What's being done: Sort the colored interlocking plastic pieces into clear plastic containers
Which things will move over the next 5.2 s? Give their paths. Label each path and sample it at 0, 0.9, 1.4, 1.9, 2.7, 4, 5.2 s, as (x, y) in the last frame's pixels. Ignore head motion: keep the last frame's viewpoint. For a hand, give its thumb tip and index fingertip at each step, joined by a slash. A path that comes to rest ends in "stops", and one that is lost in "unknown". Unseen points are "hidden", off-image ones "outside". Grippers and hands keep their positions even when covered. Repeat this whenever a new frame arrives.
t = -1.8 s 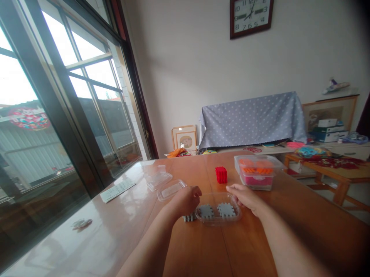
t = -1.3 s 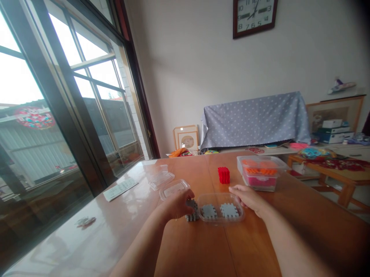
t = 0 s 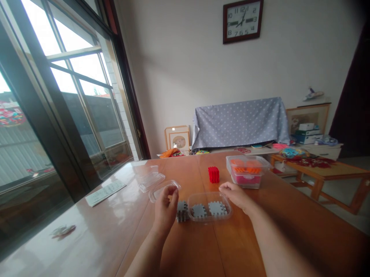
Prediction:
gray interlocking piece: (182, 206) (182, 206) (182, 206) (181, 208) (194, 194) hidden hidden
gray interlocking piece: hidden hidden hidden hidden (179, 211) (179, 210) (196, 207)
left hand: (178, 191)/(178, 190) (169, 197)/(170, 198) (169, 197)/(171, 201) (167, 197)/(170, 202) (166, 194)/(170, 201) (170, 203)/(171, 201) (170, 200)/(172, 203)
right hand: (220, 188)/(220, 190) (207, 202)/(209, 180) (208, 200)/(209, 182) (181, 217)/(180, 202) (193, 203)/(192, 192) (183, 219)/(181, 202) (199, 217)/(199, 205)

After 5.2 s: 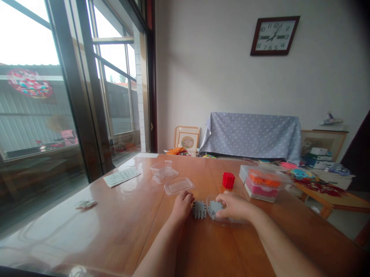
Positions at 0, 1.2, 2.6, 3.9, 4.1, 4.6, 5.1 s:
gray interlocking piece: (199, 206) (205, 193) (215, 209) (215, 209) (215, 209) hidden hidden
gray interlocking piece: hidden (199, 208) (199, 208) (198, 202) (209, 196) (215, 205) (214, 207)
right hand: (219, 216)/(219, 205) (205, 203)/(205, 191) (228, 207)/(230, 189) (202, 211)/(202, 199) (211, 205)/(212, 195) (219, 212)/(219, 201) (206, 214)/(205, 201)

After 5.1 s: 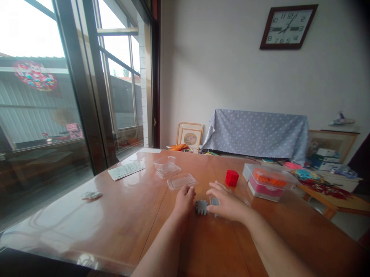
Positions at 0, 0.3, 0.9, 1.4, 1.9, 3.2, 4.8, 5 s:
gray interlocking piece: (201, 205) (202, 205) (216, 191) (238, 204) hidden hidden (244, 207) (244, 207)
gray interlocking piece: hidden hidden (202, 206) (202, 206) (202, 206) (220, 199) stops
gray interlocking piece: hidden hidden hidden hidden hidden (201, 208) (215, 192) (233, 197)
left hand: (193, 187)/(194, 193) (193, 187)/(194, 193) (193, 186)/(193, 192) (195, 186)/(194, 193) (194, 186)/(195, 193) (194, 186)/(193, 193) (215, 197)/(213, 190) (232, 204)/(233, 195)
right hand: (209, 209)/(208, 197) (204, 216)/(203, 204) (217, 200)/(218, 191) (242, 213)/(239, 201) (222, 204)/(220, 194) (222, 207)/(222, 197) unknown

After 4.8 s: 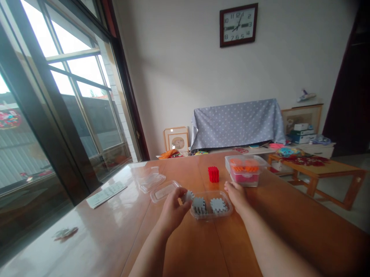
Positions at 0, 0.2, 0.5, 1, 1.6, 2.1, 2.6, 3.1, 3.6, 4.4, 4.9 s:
clear plastic lid: (165, 191) (165, 191) (165, 191) (165, 191) (165, 191) (165, 191) (165, 191) (165, 191) (165, 191) (168, 190) (173, 190)
gray interlocking piece: (188, 197) (205, 197) (216, 199) (219, 201) stops
left hand: (189, 202)/(188, 195) (206, 204)/(206, 195) (217, 206)/(217, 194) (197, 191)/(200, 189) (212, 206)/(215, 206) (200, 198)/(203, 197) (181, 198)/(183, 198) (217, 208)/(217, 197) (216, 207)/(216, 194) (163, 202)/(165, 198) (166, 199)/(168, 199)

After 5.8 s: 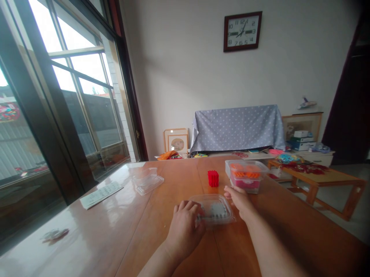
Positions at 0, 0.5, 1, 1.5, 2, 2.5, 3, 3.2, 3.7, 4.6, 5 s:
clear plastic container: (215, 213) (211, 213) (212, 213) (213, 213) (212, 213) (211, 212) (215, 210) (216, 209) (226, 208) (260, 201) (259, 201)
clear plastic lid: (213, 207) (211, 208) (212, 208) (213, 208) (211, 209) (211, 208) (215, 206) (216, 205) (226, 203) (260, 197) (259, 197)
left hand: (201, 221)/(204, 216) (187, 194)/(187, 206) (190, 198)/(190, 207) (190, 198)/(190, 207) (191, 198)/(190, 206) (191, 197)/(190, 206) (197, 203)/(195, 207) (199, 202)/(197, 207) (198, 204)/(198, 202) (196, 200)/(194, 201) (194, 199)/(192, 201)
right hand: (226, 187)/(226, 191) (220, 193)/(226, 201) (218, 194)/(223, 202) (219, 193)/(223, 202) (218, 193)/(223, 201) (220, 193)/(222, 201) (227, 190)/(230, 198) (234, 185)/(234, 190) (201, 210)/(200, 204) (235, 198)/(233, 196) (230, 195)/(230, 192)

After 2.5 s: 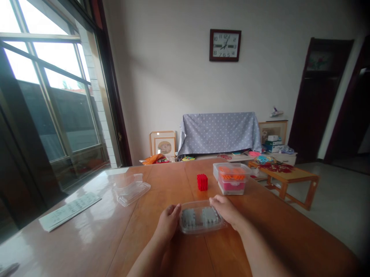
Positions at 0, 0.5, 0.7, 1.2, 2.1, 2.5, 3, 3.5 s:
clear plastic container: (202, 219) (206, 216) (207, 215) (217, 213) (246, 202) (246, 203) stops
clear plastic lid: (202, 214) (206, 211) (207, 211) (217, 208) (246, 198) (245, 199) stops
left hand: (182, 204)/(180, 215) (188, 211)/(186, 216) (190, 210)/(188, 215) (189, 212)/(189, 209) (187, 208)/(184, 209) (185, 207)/(183, 209) (178, 208)/(179, 209) (160, 205)/(159, 204)
right hand: (210, 198)/(213, 206) (217, 194)/(220, 202) (224, 189)/(224, 194) (192, 218)/(191, 211) (224, 202)/(223, 200) (220, 199)/(220, 196) (194, 207)/(196, 211) (194, 212)/(199, 218)

